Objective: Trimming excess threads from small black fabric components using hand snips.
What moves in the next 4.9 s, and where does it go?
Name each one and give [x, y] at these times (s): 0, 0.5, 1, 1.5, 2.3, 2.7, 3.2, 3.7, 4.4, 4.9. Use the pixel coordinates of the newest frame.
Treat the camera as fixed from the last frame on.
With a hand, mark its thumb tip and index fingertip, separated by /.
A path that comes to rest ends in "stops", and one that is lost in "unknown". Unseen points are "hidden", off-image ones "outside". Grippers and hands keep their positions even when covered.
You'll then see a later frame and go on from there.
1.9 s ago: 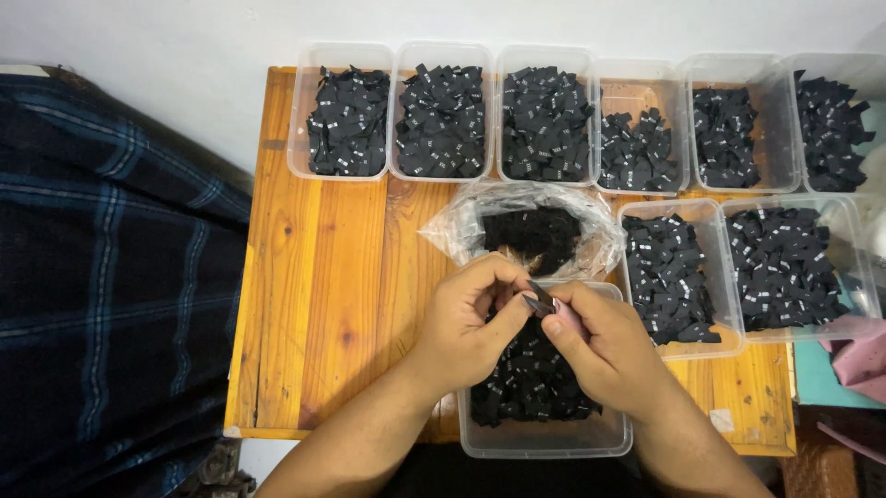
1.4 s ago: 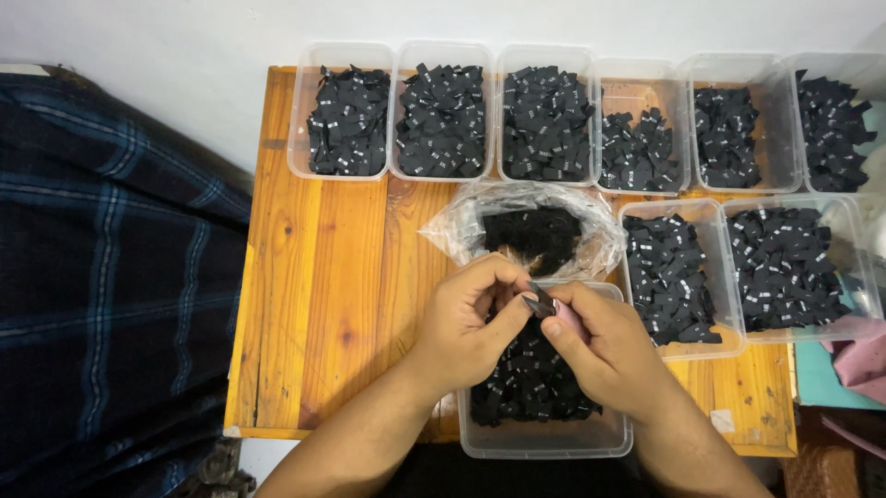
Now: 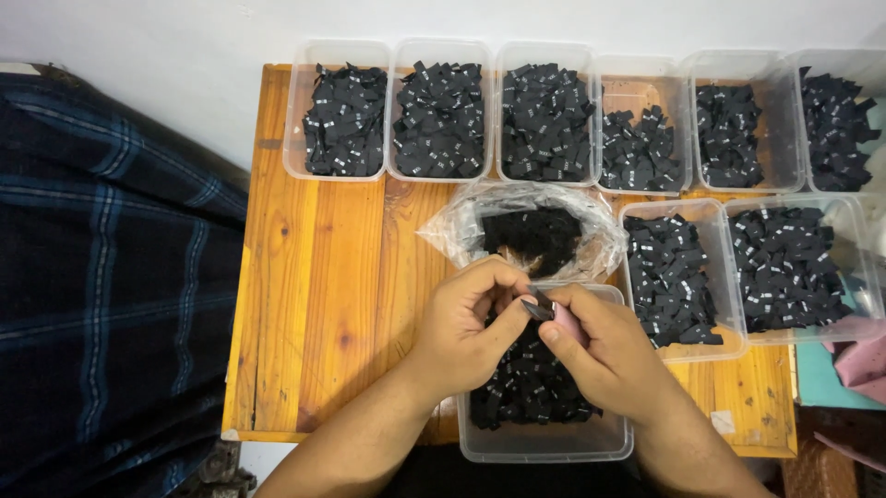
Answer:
pink-handled thread snips: [558, 314] [565, 303] [557, 309] [557, 310] [585, 293] [593, 294] [597, 302] [700, 322] [798, 287] [765, 295]
small black fabric label: [530, 297] [536, 295] [528, 294] [529, 295] [543, 294] [541, 290] [556, 303] [642, 308] hidden hidden
left hand: [533, 298]/[531, 305] [530, 297]/[529, 306] [526, 298]/[529, 302] [527, 299]/[527, 304] [533, 297]/[543, 288] [534, 302]/[545, 275] [548, 316]/[554, 280] [548, 319]/[559, 310] [526, 334]/[541, 328] [492, 340]/[523, 337]
right hand: [547, 327]/[534, 307] [567, 314]/[546, 300] [554, 320]/[535, 306] [554, 318]/[536, 302] [585, 306]/[561, 298] [571, 305]/[564, 290] [571, 310]/[568, 303] [653, 313]/[659, 310] [789, 295]/[792, 305] [740, 284]/[759, 251]

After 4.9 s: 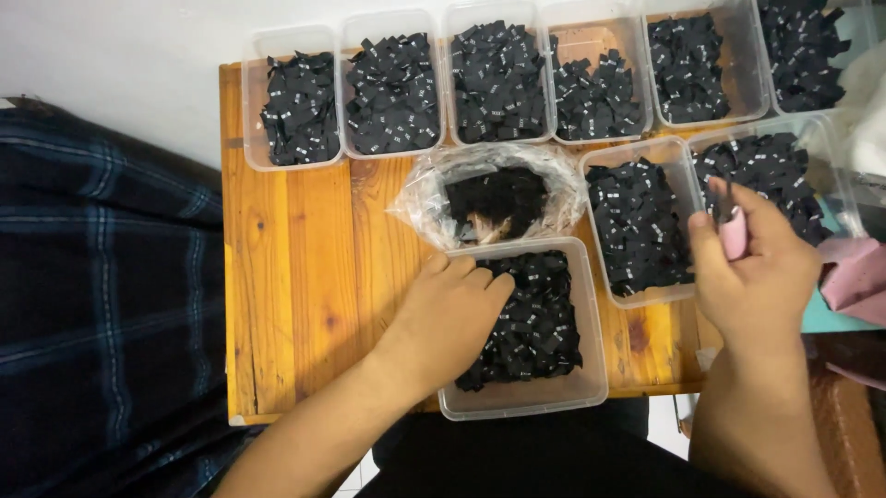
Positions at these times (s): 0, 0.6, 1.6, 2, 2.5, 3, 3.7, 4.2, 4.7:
pink-handled thread snips: [730, 225] [658, 255] [565, 216] [571, 214] [568, 213] [573, 218] [566, 215] [517, 230] [512, 232]
small black fabric label: hidden hidden [503, 227] [509, 220] [512, 218] [511, 219] [483, 209] [469, 210] [466, 211]
left hand: [466, 303]/[496, 297] [498, 305]/[513, 275] [495, 240]/[493, 204] [493, 239]/[496, 207] [507, 222]/[506, 220] [506, 220]/[508, 218] [480, 210]/[486, 205] [463, 206]/[468, 198] [465, 207]/[470, 206]
right hand: [705, 218]/[720, 181] [625, 257]/[613, 226] [525, 224]/[525, 214] [530, 220]/[528, 223] [523, 213]/[522, 203] [517, 211]/[522, 203] [527, 213]/[525, 205] [511, 238]/[498, 233] [505, 235]/[494, 239]

